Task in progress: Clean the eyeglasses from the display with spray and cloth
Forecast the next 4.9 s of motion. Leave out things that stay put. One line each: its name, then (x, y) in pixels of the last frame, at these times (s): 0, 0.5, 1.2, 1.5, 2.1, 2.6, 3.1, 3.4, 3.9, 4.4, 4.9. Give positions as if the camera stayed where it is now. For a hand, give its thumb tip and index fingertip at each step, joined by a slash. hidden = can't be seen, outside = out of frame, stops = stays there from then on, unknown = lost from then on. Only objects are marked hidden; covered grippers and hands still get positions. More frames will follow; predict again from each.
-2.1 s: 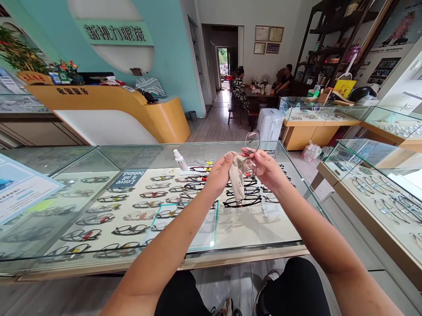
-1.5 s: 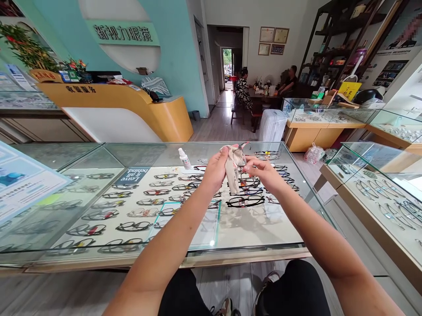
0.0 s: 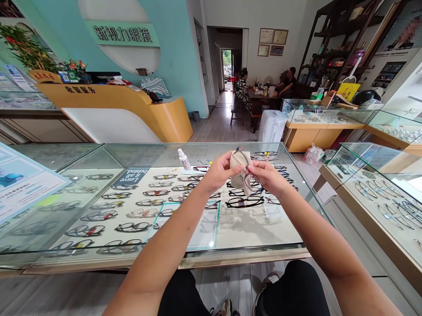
gray translucent-frame eyeglasses: (242, 162) (241, 165) (241, 162) (242, 162) (253, 159) (248, 161) (243, 160) (243, 157) (239, 87) (241, 96) (249, 97)
beige cleaning cloth: (239, 169) (237, 174) (239, 172) (239, 175) (229, 168) (225, 158) (207, 159) (198, 156) (189, 105) (188, 114) (198, 117)
left hand: (247, 168)/(243, 161) (245, 160)/(237, 166) (249, 166)/(243, 163) (234, 151)/(239, 162) (225, 142)/(229, 149) (242, 160)/(233, 147) (250, 171)/(240, 150) (242, 162)/(226, 143) (234, 98)/(193, 79) (232, 108)/(198, 88) (232, 111)/(211, 91)
right hand: (248, 167)/(247, 175) (243, 172)/(243, 180) (247, 168)/(246, 176) (246, 168)/(246, 175) (258, 155)/(254, 164) (254, 159)/(253, 168) (251, 163)/(252, 174) (263, 151)/(257, 157) (274, 114)/(286, 79) (274, 114)/(282, 85) (278, 117)/(286, 87)

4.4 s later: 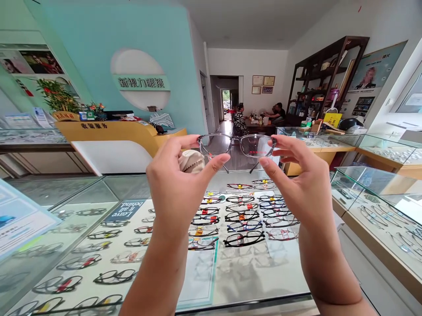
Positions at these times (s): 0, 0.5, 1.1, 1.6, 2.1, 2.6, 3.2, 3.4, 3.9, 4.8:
beige cleaning cloth: (192, 162) (200, 161) (200, 161) (201, 161) (201, 160) (200, 160) (199, 160) (200, 160) (200, 160) (204, 158)
left hand: (228, 154)/(201, 139) (229, 155)/(211, 139) (232, 154)/(212, 145) (230, 154)/(213, 144) (228, 153)/(213, 145) (228, 153)/(214, 142) (229, 153)/(210, 139) (230, 153)/(210, 139) (229, 153)/(210, 139) (232, 153)/(215, 144)
right hand: (263, 159)/(267, 136) (268, 159)/(271, 136) (262, 156)/(267, 136) (262, 157)/(266, 140) (261, 157)/(265, 142) (257, 155)/(261, 142) (256, 155)/(260, 141) (256, 155)/(259, 142) (256, 155)/(258, 143) (261, 154)/(264, 136)

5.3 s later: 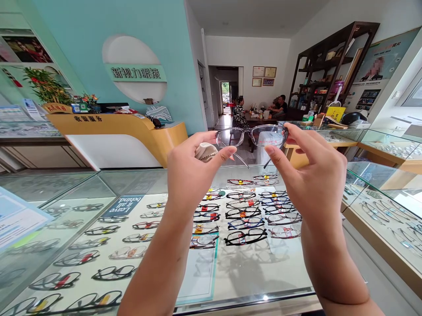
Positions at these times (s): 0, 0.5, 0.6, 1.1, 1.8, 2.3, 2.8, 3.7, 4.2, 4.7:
gray translucent-frame eyeglasses: (250, 136) (250, 135) (250, 136) (247, 135) (242, 133) (243, 131) (238, 129) (240, 132) (242, 133) (245, 136)
left hand: (234, 147)/(218, 136) (235, 146)/(219, 137) (235, 146)/(219, 137) (236, 144)/(216, 134) (232, 143)/(212, 127) (235, 139)/(213, 121) (234, 137)/(210, 117) (237, 142)/(195, 123) (239, 141)/(201, 122) unknown
right hand: (271, 146)/(277, 125) (271, 145)/(278, 127) (272, 145)/(278, 127) (268, 145)/(273, 129) (264, 145)/(267, 125) (263, 147)/(276, 115) (268, 145)/(275, 106) (280, 136)/(273, 112) (290, 132)/(277, 115) (288, 129)/(274, 123)

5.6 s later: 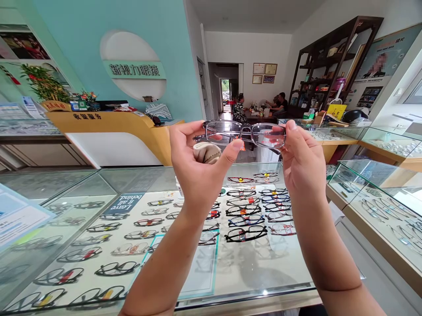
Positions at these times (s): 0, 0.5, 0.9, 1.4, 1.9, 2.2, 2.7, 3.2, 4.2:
gray translucent-frame eyeglasses: (245, 134) (243, 134) (247, 124) (251, 131) (270, 123) (268, 130) (274, 177) hidden hidden
beige cleaning cloth: (207, 154) (205, 152) (227, 170) (239, 186) (231, 167) (218, 157) (230, 163) (234, 164) (236, 165)
left hand: (244, 143)/(207, 126) (241, 141)/(202, 123) (230, 130)/(215, 132) (244, 138)/(243, 150) (251, 146)/(244, 157) (245, 152)/(228, 163) (254, 159)/(238, 169) (253, 162)/(240, 171) (256, 165)/(242, 172)
right hand: (292, 123)/(272, 128) (286, 126)/(267, 127) (285, 126)/(265, 125) (252, 151)/(251, 148) (271, 140)/(269, 142) (269, 147)/(275, 148) (274, 182)/(272, 182) (276, 186)/(271, 186) (270, 181)/(267, 185)

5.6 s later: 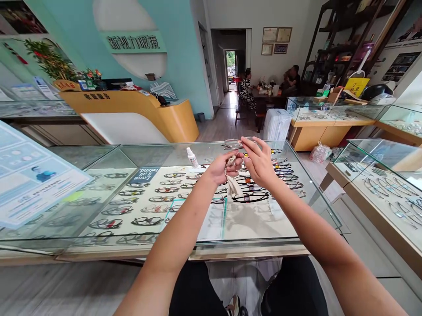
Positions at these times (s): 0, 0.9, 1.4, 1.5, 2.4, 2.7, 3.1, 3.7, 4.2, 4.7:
beige cleaning cloth: (233, 180) (234, 164) (223, 174) (220, 174) (235, 166) (231, 162) (209, 167) (205, 169) (202, 163) (211, 165)
small white spray bottle: (193, 158) (193, 158) (193, 158) (193, 158) (193, 158) (193, 158) (194, 152) (189, 152) (185, 142) (203, 143)
thin pink-frame eyeglasses: (235, 147) (245, 154) (250, 157) (250, 156) (261, 145) (265, 142) stops
left hand: (240, 152)/(240, 157) (246, 158)/(242, 163) (230, 153)/(225, 159) (225, 151)/(223, 156) (248, 169)/(252, 161) (243, 160)/(244, 152) (193, 146)/(190, 147) (192, 149)/(190, 151) (188, 137)/(186, 141) (198, 133)/(204, 141)
right hand: (245, 158)/(237, 143) (247, 155)/(246, 159) (255, 159)/(257, 163) (256, 162)/(257, 165) (264, 145)/(262, 151) (268, 142)/(267, 146) (271, 141)/(269, 144) stops

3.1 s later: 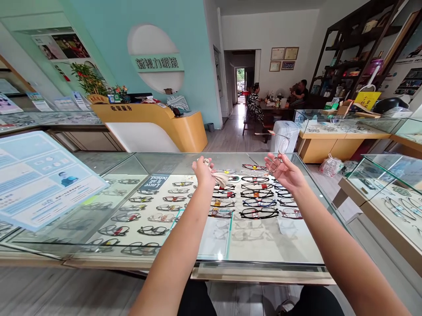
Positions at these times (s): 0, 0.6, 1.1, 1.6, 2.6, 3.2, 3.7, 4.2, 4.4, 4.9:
beige cleaning cloth: (218, 177) (214, 179) (212, 173) (221, 176) hidden (233, 177) (238, 186) (239, 187) (236, 180) (233, 188)
small white spray bottle: (205, 162) (200, 162) (197, 153) (214, 155) hidden (227, 160) (238, 164) (234, 169) (237, 169) (237, 168)
thin pink-frame eyeglasses: (278, 153) (278, 153) (279, 154) (278, 154) (277, 154) (277, 154) (278, 156) (270, 161) (261, 166) (257, 169)
left hand: (204, 157)/(201, 157) (202, 159)/(200, 161) (201, 148)/(198, 152) (210, 145)/(215, 152) unknown
right hand: (282, 154)/(280, 158) (282, 156)/(281, 158) (281, 157)/(282, 158) (280, 157)/(281, 158) (281, 157)/(280, 159) (281, 157)/(280, 158) (281, 159)/(280, 160) (274, 165)/(273, 166) (264, 169)/(266, 172) (259, 172)/(262, 175)

